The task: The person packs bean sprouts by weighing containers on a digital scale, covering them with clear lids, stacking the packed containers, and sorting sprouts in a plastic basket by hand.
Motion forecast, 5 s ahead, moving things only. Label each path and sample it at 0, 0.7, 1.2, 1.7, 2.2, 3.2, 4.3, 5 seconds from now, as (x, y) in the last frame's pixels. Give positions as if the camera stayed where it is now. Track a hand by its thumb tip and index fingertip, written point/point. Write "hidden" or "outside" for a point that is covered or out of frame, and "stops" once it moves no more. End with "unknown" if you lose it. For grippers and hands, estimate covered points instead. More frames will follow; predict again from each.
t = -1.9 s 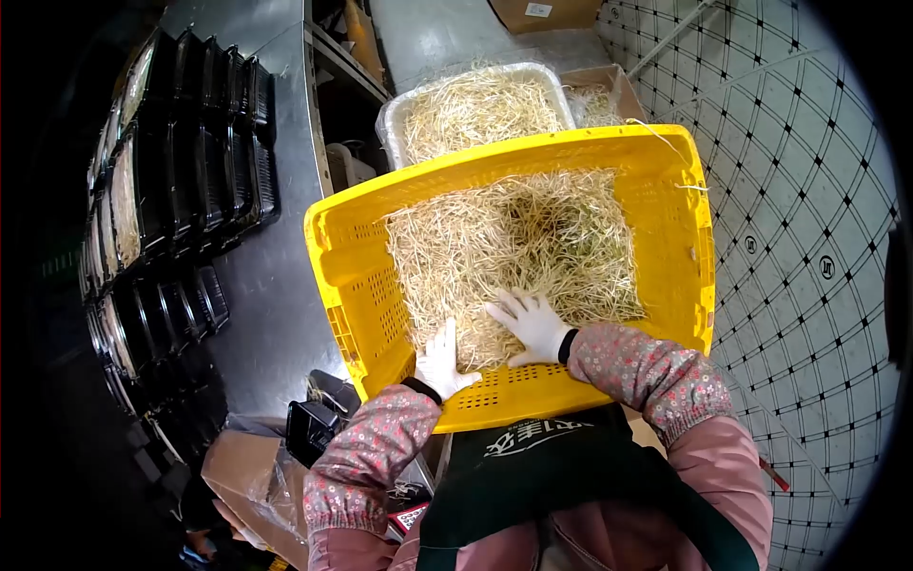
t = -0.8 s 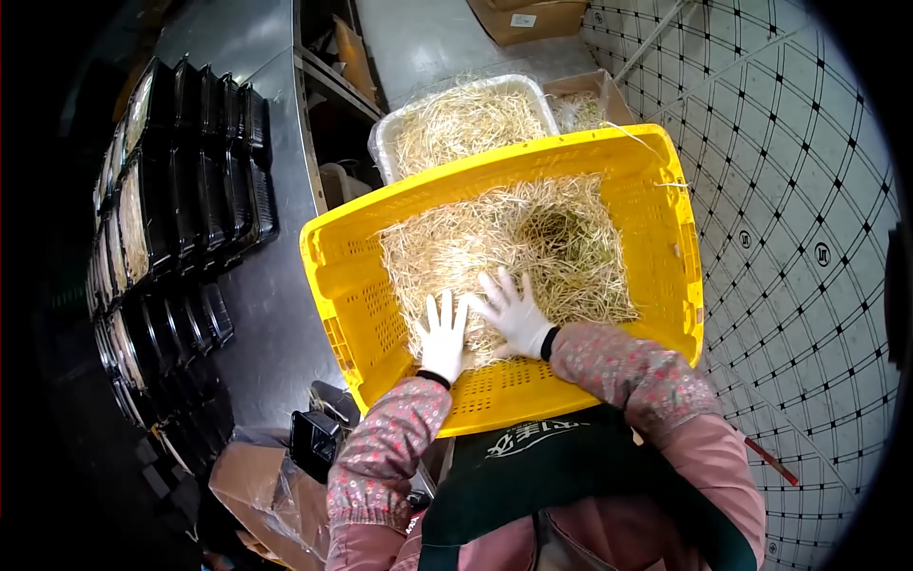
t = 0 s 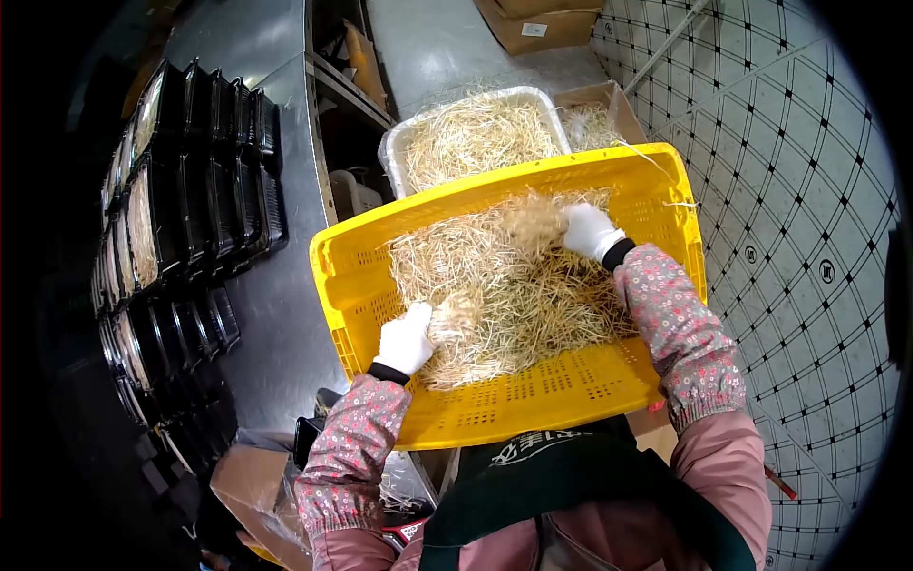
black plastic tray: (310, 440) (310, 440) (310, 440) (310, 440) (320, 433) outside (367, 560) (367, 560)
handful of bean sprouts: hidden (463, 271) (454, 285) (468, 276) (475, 285) (369, 560) stops
left hand: (438, 332)/(432, 315) (437, 311)/(446, 315) (448, 338)/(452, 325) (298, 492)/(291, 500) (319, 465)/(322, 462) outside outside outside
right hand: (551, 241)/(554, 237) (457, 287)/(470, 234) (472, 306)/(465, 264) (482, 295)/(478, 243) (492, 319)/(475, 256) (374, 569)/outside (314, 562)/(311, 556) outside

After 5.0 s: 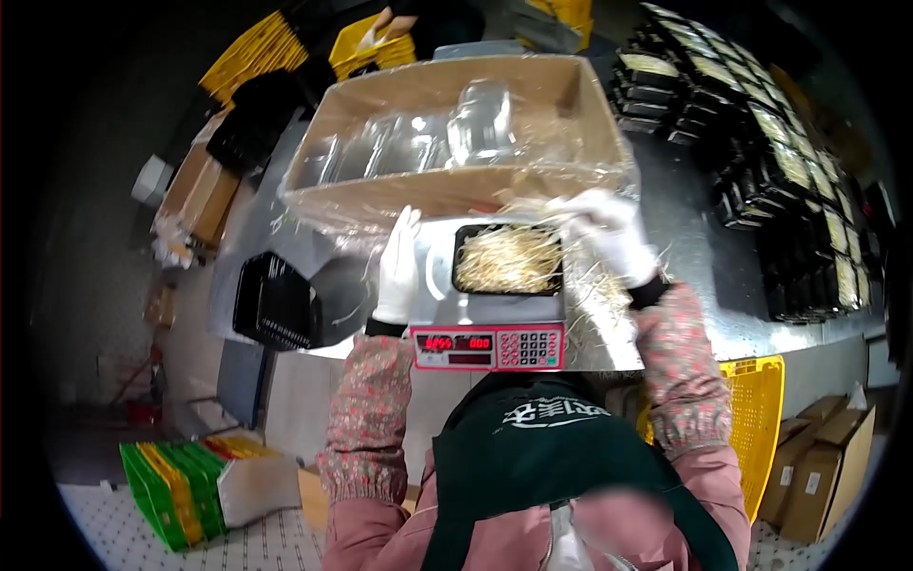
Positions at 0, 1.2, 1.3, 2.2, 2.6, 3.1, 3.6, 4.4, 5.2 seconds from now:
clear plastic lid: hidden hidden hidden hidden (495, 111) (561, 127) (503, 192) (500, 269) (513, 259)
left hand: (408, 238)/(408, 211) (518, 284)/(504, 222) (504, 279)/(476, 212) (521, 284)/(507, 231) (527, 259)/(521, 235) (522, 254)/(515, 225) (423, 217)/(413, 186) (450, 255)/(456, 247) (468, 304)/(466, 297)
right hand: (565, 224)/(556, 211) (571, 204)/(566, 194) (536, 224)/(535, 217) (506, 262)/(512, 251) (516, 133)/(520, 132) (573, 101)/(570, 92) (580, 203)/(557, 187) (533, 235)/(533, 237) (565, 285)/(576, 280)

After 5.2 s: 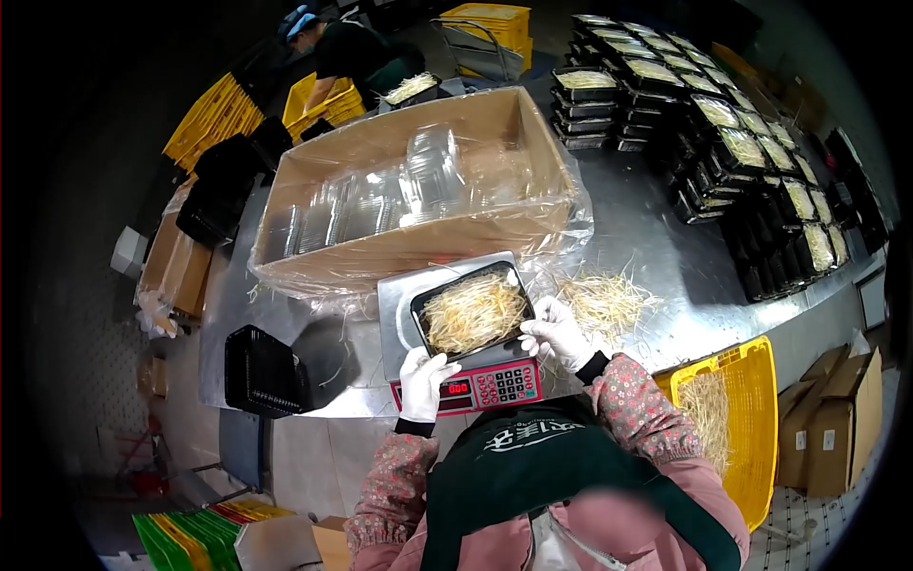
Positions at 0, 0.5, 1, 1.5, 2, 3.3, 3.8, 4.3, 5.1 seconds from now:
black plastic tray: (472, 310) (588, 323) (711, 250) (719, 240) stops
black plastic tray: (262, 371) (262, 371) (262, 371) (262, 371) (262, 371) (256, 365) (270, 351) (269, 272) (635, 292)
clear plastic lid: (472, 308) (592, 322) (713, 249) (721, 238) stops
handful of bean sprouts: (472, 313) (586, 324) (711, 250) (719, 240) stops
left hand: (438, 357)/(434, 350) (529, 328)/(523, 321) (527, 292)/(522, 278) (414, 315)/(399, 306) (631, 332)/(637, 298) (268, 367)/(254, 373) (279, 368)/(274, 359) (272, 296)/(275, 294) (695, 358)/(703, 336)
right hand: (526, 324)/(536, 317) (625, 318)/(624, 288) (716, 262)/(719, 266) (720, 253)/(725, 261) (710, 287)/(712, 283) (649, 365)/(660, 353) (650, 365)/(657, 360) (647, 365)/(652, 363) (731, 499)/(740, 495)

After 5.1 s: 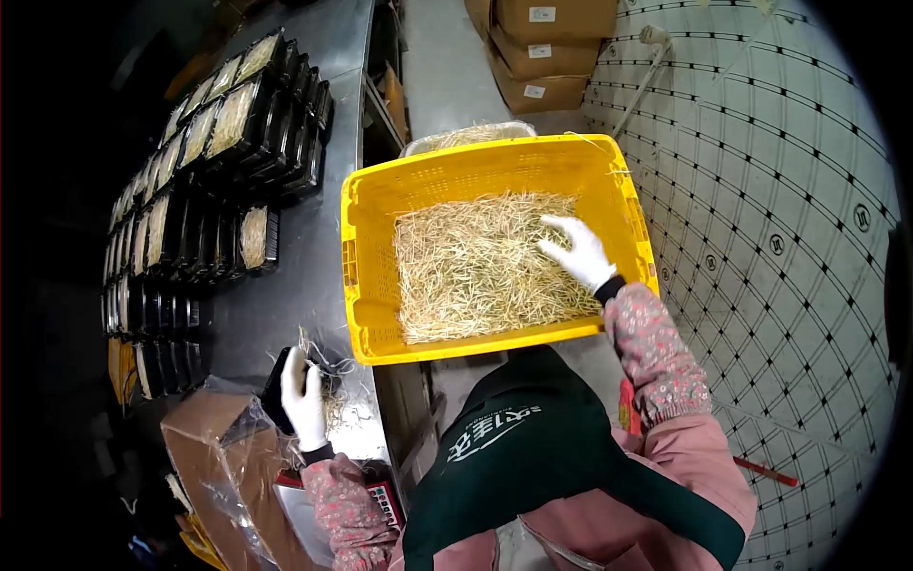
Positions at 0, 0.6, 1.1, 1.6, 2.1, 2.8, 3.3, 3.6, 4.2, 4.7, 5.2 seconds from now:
large clump of bean sprouts: (464, 271) (464, 271) (457, 273) (449, 281) (457, 283) (473, 283) (455, 245) (446, 246) stops
left hand: (314, 370)/(296, 351) (426, 303)/(406, 305) (403, 310)/(417, 321) (400, 309)/(417, 315) (400, 327)/(412, 329) (413, 312)/(426, 314) (429, 263)/(448, 254) (415, 260)/(430, 251) (382, 305)/(390, 302) (395, 335)/(393, 322) (394, 329)/(396, 319)
right hand: (542, 246)/(546, 220) (507, 310)/(496, 309) (462, 214)/(461, 199) (436, 224)/(460, 218) (445, 215)/(466, 207) (479, 217)/(506, 205) (474, 217)/(477, 197) (477, 271)/(452, 224) (466, 242)/(473, 217) (441, 330)/(414, 283) (432, 282)/(425, 256)

